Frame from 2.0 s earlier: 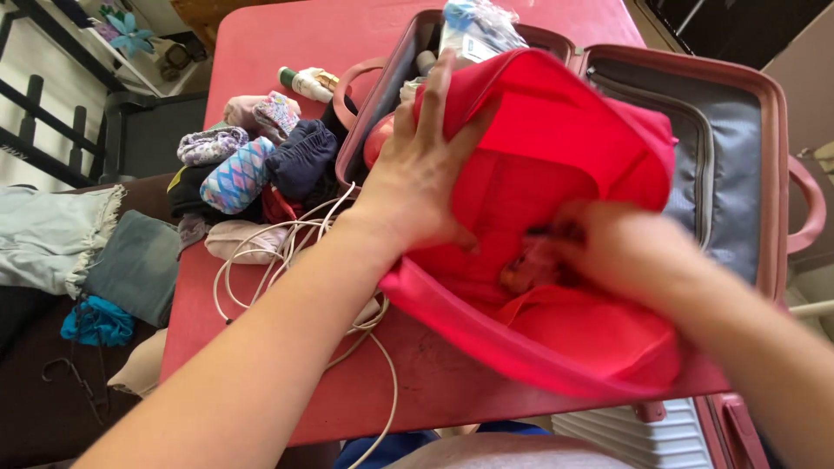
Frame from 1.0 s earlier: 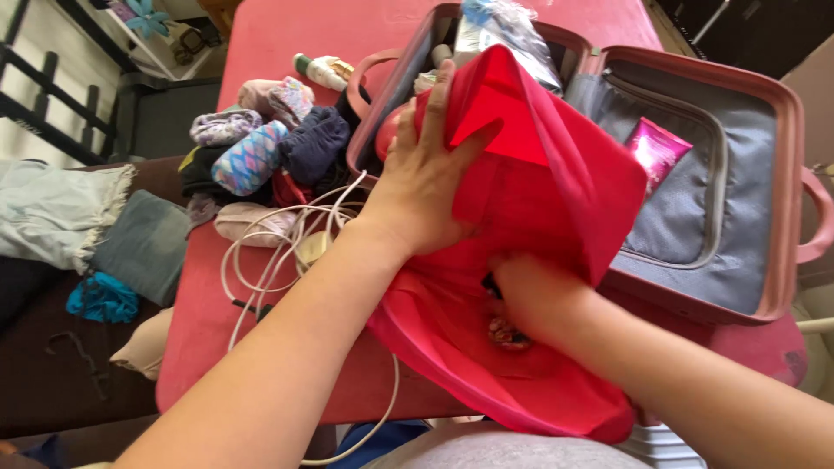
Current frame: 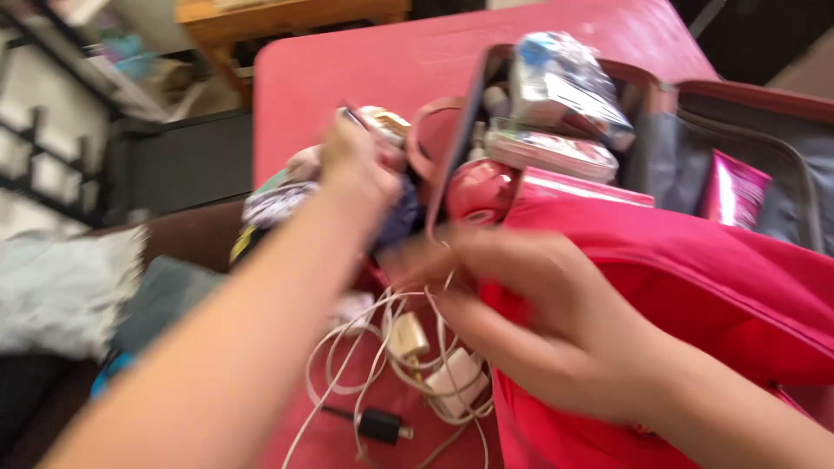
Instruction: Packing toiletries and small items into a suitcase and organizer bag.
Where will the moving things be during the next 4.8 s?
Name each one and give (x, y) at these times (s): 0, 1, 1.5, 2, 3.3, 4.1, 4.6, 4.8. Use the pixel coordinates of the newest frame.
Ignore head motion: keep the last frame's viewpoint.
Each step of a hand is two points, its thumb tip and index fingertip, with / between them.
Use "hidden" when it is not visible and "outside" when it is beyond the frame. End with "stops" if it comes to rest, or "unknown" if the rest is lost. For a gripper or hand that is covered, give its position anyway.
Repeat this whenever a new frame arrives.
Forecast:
pink fabric organizer bag: (665, 326) (652, 301) (638, 345) (642, 368) (682, 367) (689, 380) (691, 358) (689, 352)
small blue wrapped packets: (354, 120) (387, 99) stops
red patterned scrunchie: (618, 404) (618, 404) (581, 384) hidden hidden hidden hidden hidden
white spray bottle with green label: hidden hidden hidden (608, 335) (656, 379) (588, 372) (603, 385) (613, 370)
pink makeup brush: hidden hidden hidden (536, 274) hidden hidden (589, 333) (591, 314)
left hand: (349, 106)/(359, 115) (527, 216)/(530, 167) (528, 311)/(521, 197) (501, 231)/(511, 174) (659, 415)/(622, 352) (615, 399)/(552, 364) (548, 367)/(545, 353) (551, 350)/(553, 335)
right hand: (448, 310)/(410, 280) (709, 137)/(633, 168) (605, 424)/(579, 380) (682, 399)/(630, 350) (639, 332)/(611, 317) (652, 341)/(628, 336) (666, 331)/(640, 333) (662, 330)/(633, 334)

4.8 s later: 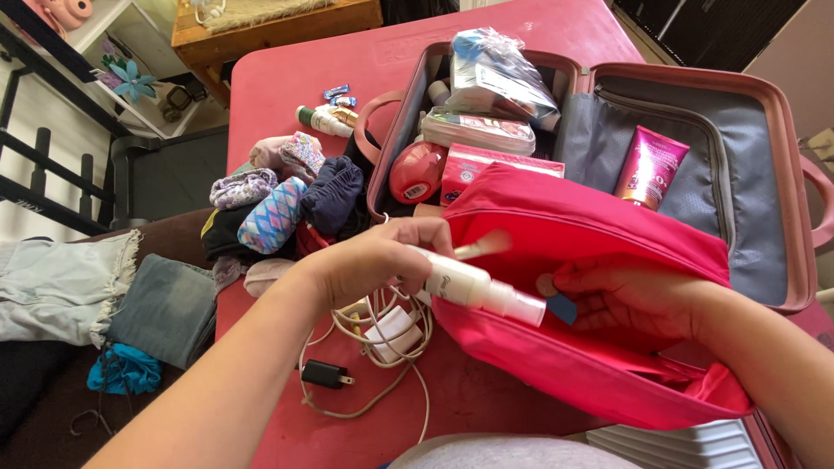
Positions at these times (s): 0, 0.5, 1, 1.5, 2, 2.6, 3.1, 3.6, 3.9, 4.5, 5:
pink fabric organizer bag: (586, 293) (588, 289) (584, 287) (584, 287) (584, 287) (583, 261) (580, 288) (587, 285) (590, 285) (593, 284) (596, 288)
white spray bottle with green label: (476, 288) (456, 253) (382, 167) (406, 172) (413, 167) (313, 73) (358, 96) (360, 116) (360, 117) outside outside
pink makeup brush: (469, 249) (459, 219) (403, 203) (431, 200) (443, 197) hidden hidden (315, 68) stops
small flat blue piece: (562, 307) (569, 302) (506, 228) (498, 207) (475, 218) hidden hidden (342, 102) hidden hidden hidden
left hand: (432, 278)/(441, 269) (391, 265)/(419, 246) (344, 188)/(402, 176) (389, 184)/(445, 203) (461, 218)/(452, 204) (318, 109)/(293, 83) (354, 118)/(358, 84) (331, 120)/(330, 97) (354, 135)/(349, 114) (334, 15)/outside (348, 2)/outside
right hand: (564, 276)/(545, 283) (566, 300)/(546, 296) (519, 210)/(501, 203) (516, 197)/(497, 183) (500, 207)/(479, 197) (494, 217)/(484, 214) (496, 247)/(512, 243) (497, 256)/(504, 250) (488, 265)/(488, 257) (459, 284)/(474, 272) (465, 286)/(475, 276)

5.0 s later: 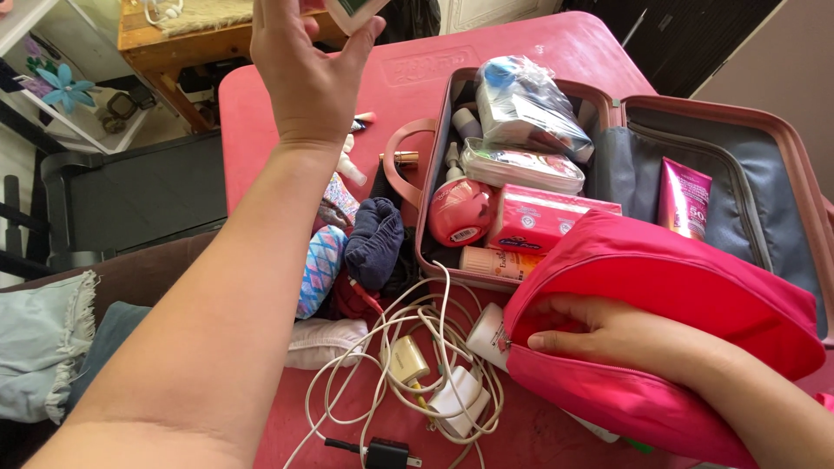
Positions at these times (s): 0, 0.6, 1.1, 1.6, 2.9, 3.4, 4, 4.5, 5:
pink fabric organizer bag: (658, 332) (653, 335) (651, 329) (645, 327) (641, 315) (648, 320) (664, 317) (664, 324) (648, 293)
white spray bottle with green label: (354, 10) (342, 74) (326, 116) (333, 103) stops
white spray bottle with green label: (349, 171) (349, 171) (349, 171) (344, 133) (353, 110) (349, 97) (368, 129) (382, 160) (367, 138)
small gold cosmetic tube: (403, 158) (403, 158) (403, 158) (403, 158) (372, 119) (363, 111) (401, 128) stops
left hand: (379, 15)/outside (322, 83)/(341, 105) (296, 107)/(300, 100) (331, 162)/(333, 135) (361, 128)/(361, 120) (356, 127)/(341, 115) (350, 145)/(351, 140) (344, 171)/(347, 164) (351, 159)/(349, 141)
right hand: (525, 341)/(518, 319) (529, 333)/(520, 317) (519, 329)/(518, 311) (516, 319)/(516, 307) (510, 331)/(509, 312) (518, 330)/(516, 310) (545, 335)/(534, 308) (612, 341)/(590, 308) (527, 294)/(507, 287)

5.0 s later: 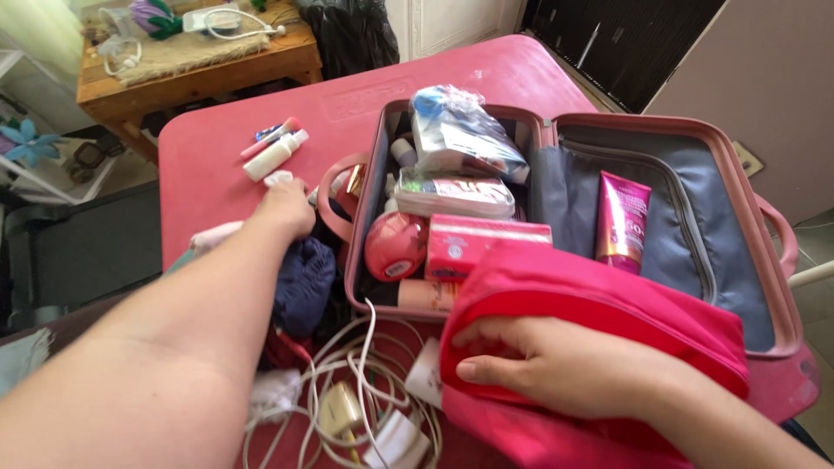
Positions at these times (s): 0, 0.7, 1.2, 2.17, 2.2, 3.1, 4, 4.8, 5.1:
pink fabric organizer bag: (593, 358) (573, 360) (574, 363) (641, 402) (640, 403) (692, 466) (650, 446) (647, 424) (664, 433)
red patterned scrunchie: hidden hidden hidden hidden hidden outside (591, 457) (647, 428) (647, 428)
white spray bottle with green label: (313, 197) (263, 143) (271, 139) (286, 170) stops
shiny magenta sunscreen tube: (623, 221) (623, 221) (623, 221) (623, 221) (623, 221) (623, 221) (623, 221) (623, 221) (652, 224)
left hand: (308, 210)/(306, 192) (239, 164)/(236, 141) (284, 148)/(277, 137) outside/(585, 461) outside outside/(608, 466) outside/(551, 368) outside/(516, 340) outside/(491, 330)
right hand: (462, 372)/(451, 356) (445, 375)/(467, 360) (455, 381)/(465, 356) (675, 368)/(626, 326) (663, 363)/(619, 331) outside/(631, 436) outside/(615, 433) (755, 332)/(727, 322) (662, 250)/(661, 263)

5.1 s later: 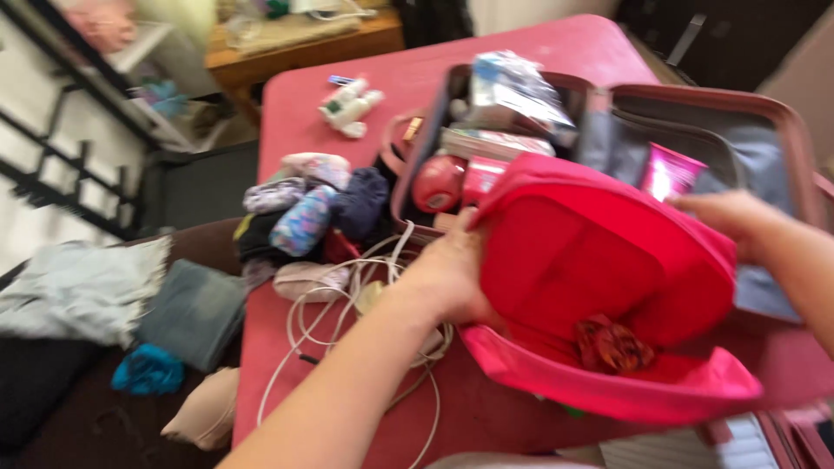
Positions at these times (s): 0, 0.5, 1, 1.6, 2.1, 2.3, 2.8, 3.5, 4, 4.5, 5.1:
pink fabric organizer bag: (602, 289) (618, 269) (636, 263) (632, 235) (632, 238) (626, 243) (639, 279) (614, 271) (614, 271) (593, 263) (625, 304)
shiny magenta sunscreen tube: (669, 176) (688, 140) (658, 158) (687, 43) (677, 26) (670, 84) (537, 298) (552, 301) (569, 304) stops
round pink pump bottle: (438, 184) (438, 184) (438, 184) (438, 184) (438, 184) (438, 184) (438, 184) (438, 184) (438, 184) (452, 193) (533, 199)
left hand: (503, 332)/(482, 209) (513, 321)/(500, 218) (524, 308)/(514, 216) (525, 291)/(512, 210) (521, 289)/(510, 210) (518, 292)/(512, 211) (507, 314)/(512, 215) (528, 295)/(494, 234) (565, 336)/(546, 226) (570, 328)/(547, 222) (485, 163)/(522, 161)
right hand: (672, 198)/(674, 215) (717, 153)/(722, 145) (626, 187)/(628, 183) (681, 25)/(684, 21) outside/(666, 5) (704, 75)/(667, 79) (576, 333)/(546, 285) (566, 204)/(554, 200) (515, 180)/(512, 174) (462, 189)/(435, 169) (565, 242)/(554, 171)

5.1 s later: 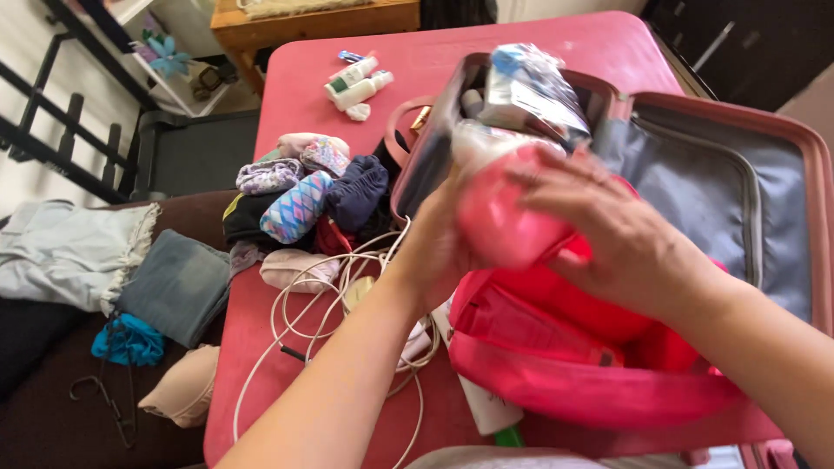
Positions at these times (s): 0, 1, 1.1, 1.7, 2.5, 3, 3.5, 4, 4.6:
pink fabric organizer bag: (593, 332) (593, 338) (593, 339) (562, 315) stops
round pink pump bottle: (511, 208) (564, 387) (565, 385) (599, 288) (585, 301) stops
clear rectangular toiletry case: (502, 138) (502, 138) (502, 138) (502, 138) (502, 138) (516, 147) (696, 152) (702, 214) (702, 214)
left hand: (462, 166)/(505, 166) (512, 442)/(514, 429) (513, 437)/(519, 421) (515, 325)/(525, 308) (470, 151)/(471, 150) (471, 125)/(474, 137) (494, 161)/(480, 165) (465, 131)/(465, 125) (467, 132)/(476, 120)
right hand: (540, 258)/(530, 184) (584, 433)/(554, 357) (582, 436)/(555, 363) (612, 323)/(594, 284) (601, 126)/(590, 136) (554, 144)/(553, 153) (730, 156)/(705, 137) (632, 153)/(640, 129) (528, 154)/(506, 135)

